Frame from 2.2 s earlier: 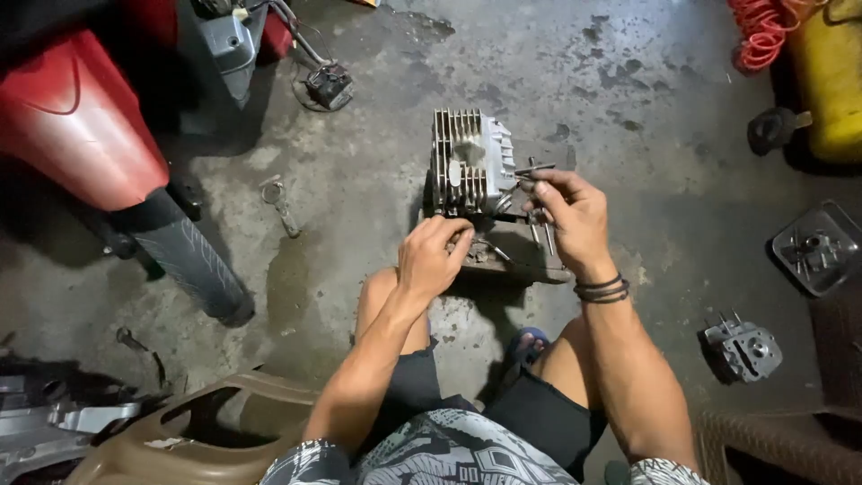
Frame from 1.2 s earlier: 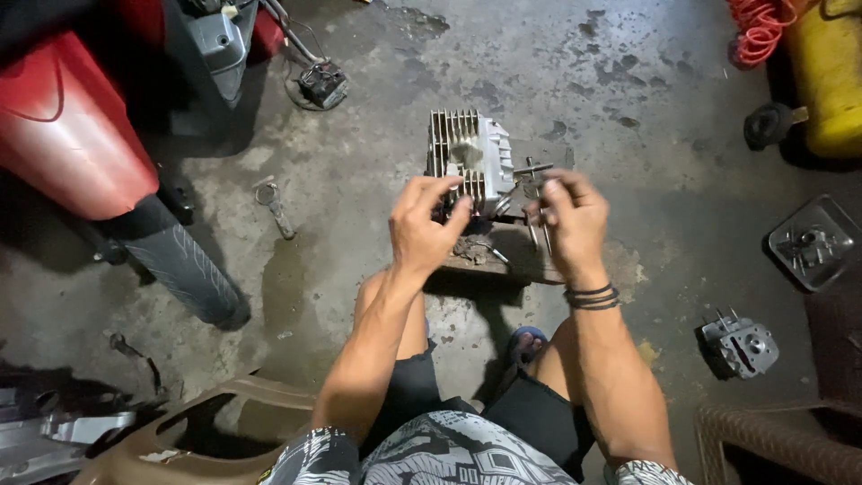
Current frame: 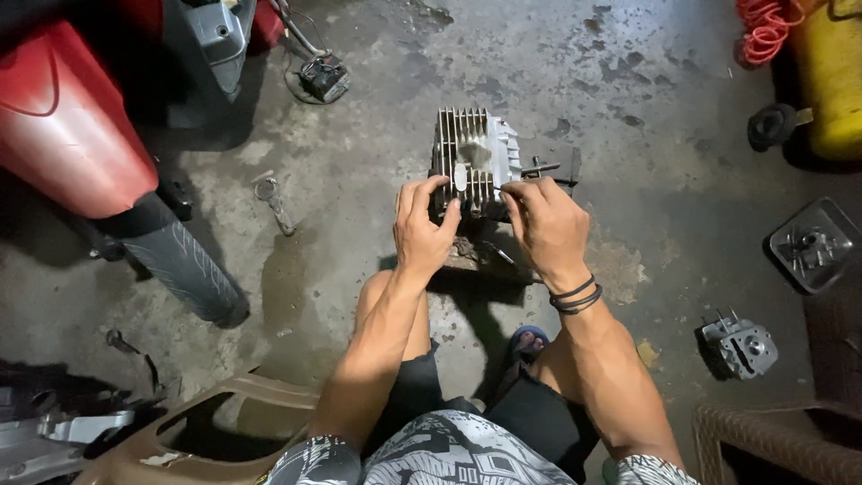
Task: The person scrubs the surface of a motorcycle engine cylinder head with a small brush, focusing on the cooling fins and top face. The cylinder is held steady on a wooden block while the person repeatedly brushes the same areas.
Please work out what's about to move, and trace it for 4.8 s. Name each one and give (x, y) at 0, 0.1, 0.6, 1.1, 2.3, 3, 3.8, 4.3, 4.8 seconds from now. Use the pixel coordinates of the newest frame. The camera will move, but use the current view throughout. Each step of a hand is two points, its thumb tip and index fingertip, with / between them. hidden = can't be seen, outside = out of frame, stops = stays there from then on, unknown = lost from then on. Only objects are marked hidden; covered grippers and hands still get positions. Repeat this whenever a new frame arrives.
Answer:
small thin metal brush tool: (505, 189) (500, 189) (495, 189) (493, 184) (496, 170) (493, 180) stops
right hand: (508, 192)/(508, 187) (502, 192)/(504, 190) (502, 193)/(500, 190) (499, 191)/(501, 186) (497, 184)/(500, 169) (504, 187)/(498, 183) stops

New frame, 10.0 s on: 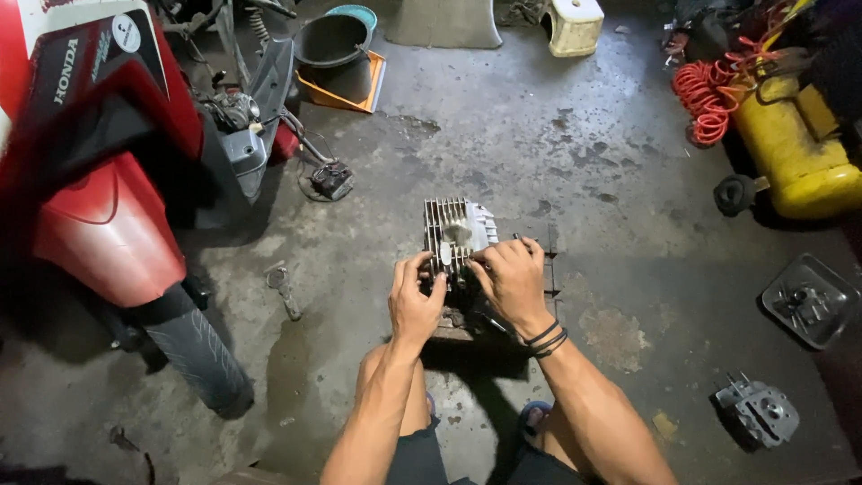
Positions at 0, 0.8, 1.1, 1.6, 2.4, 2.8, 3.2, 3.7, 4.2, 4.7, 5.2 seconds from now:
small thin metal brush tool: (467, 257) (470, 255) (467, 257) (470, 255) (467, 254) (500, 230) (497, 225) (500, 216) (471, 233) (466, 237) (465, 240)
left hand: (442, 276)/(431, 253) (441, 276)/(429, 254) (442, 276)/(430, 254) (442, 277)/(430, 255) (439, 277)/(427, 256) (431, 275)/(418, 253) (435, 294)/(430, 275) (452, 314)/(447, 296) (418, 243)/(414, 231) (439, 248)/(427, 223) (445, 253)/(434, 231)
right hand: (472, 262)/(477, 259) (476, 261)/(481, 258) (473, 262)/(477, 260) (474, 259)/(479, 257) (472, 260)/(474, 257) (500, 226)/(501, 228) (505, 230)/(505, 221) (510, 214)/(512, 215) (481, 235)/(482, 223) (479, 244)/(479, 235) (475, 249)/(476, 240)

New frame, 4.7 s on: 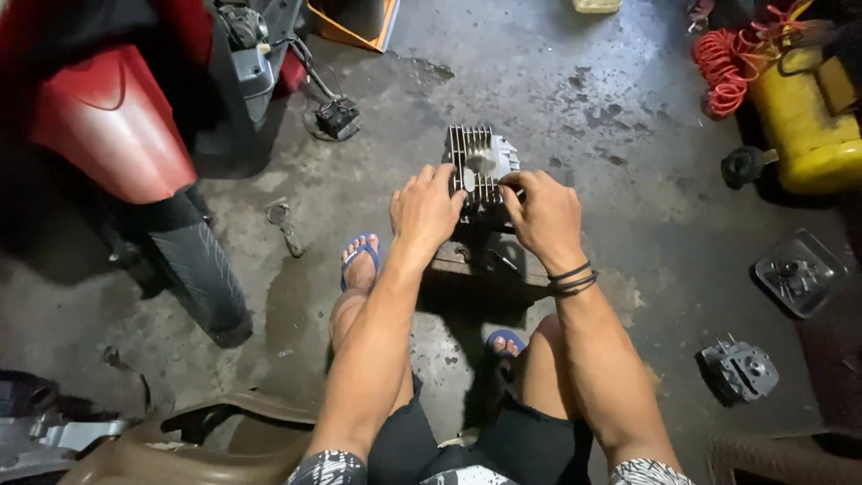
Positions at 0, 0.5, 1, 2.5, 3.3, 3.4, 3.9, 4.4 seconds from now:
right hand: (506, 191)/(505, 183) (499, 198)/(500, 190) (502, 191)/(500, 183) (496, 198)/(497, 194) (500, 192)/(499, 188) (501, 190)/(502, 185) (491, 201)/(493, 195) (494, 197)/(495, 193)

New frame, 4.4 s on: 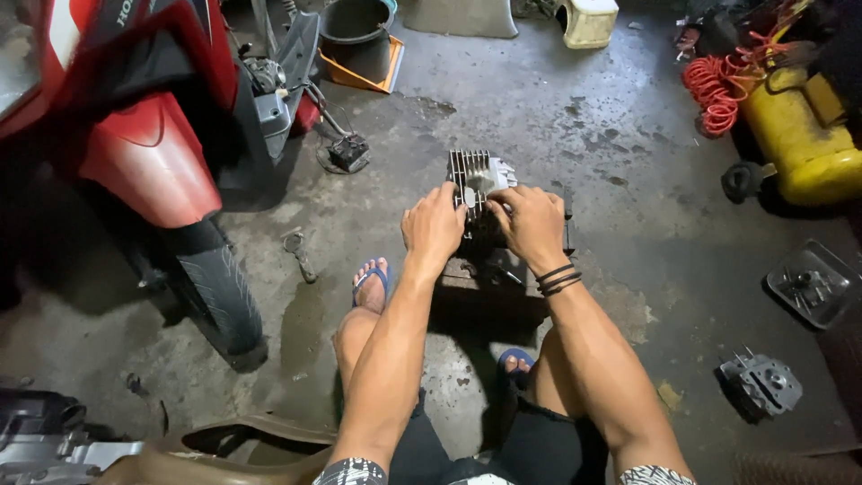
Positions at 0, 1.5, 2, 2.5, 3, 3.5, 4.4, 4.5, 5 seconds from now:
left hand: (464, 209)/(454, 193) (464, 207)/(453, 191) (464, 207)/(453, 190) (464, 207)/(453, 191) (464, 208)/(454, 192) (464, 209)/(454, 193) (466, 209)/(454, 190) (502, 208)/(494, 213) (467, 215)/(460, 190)

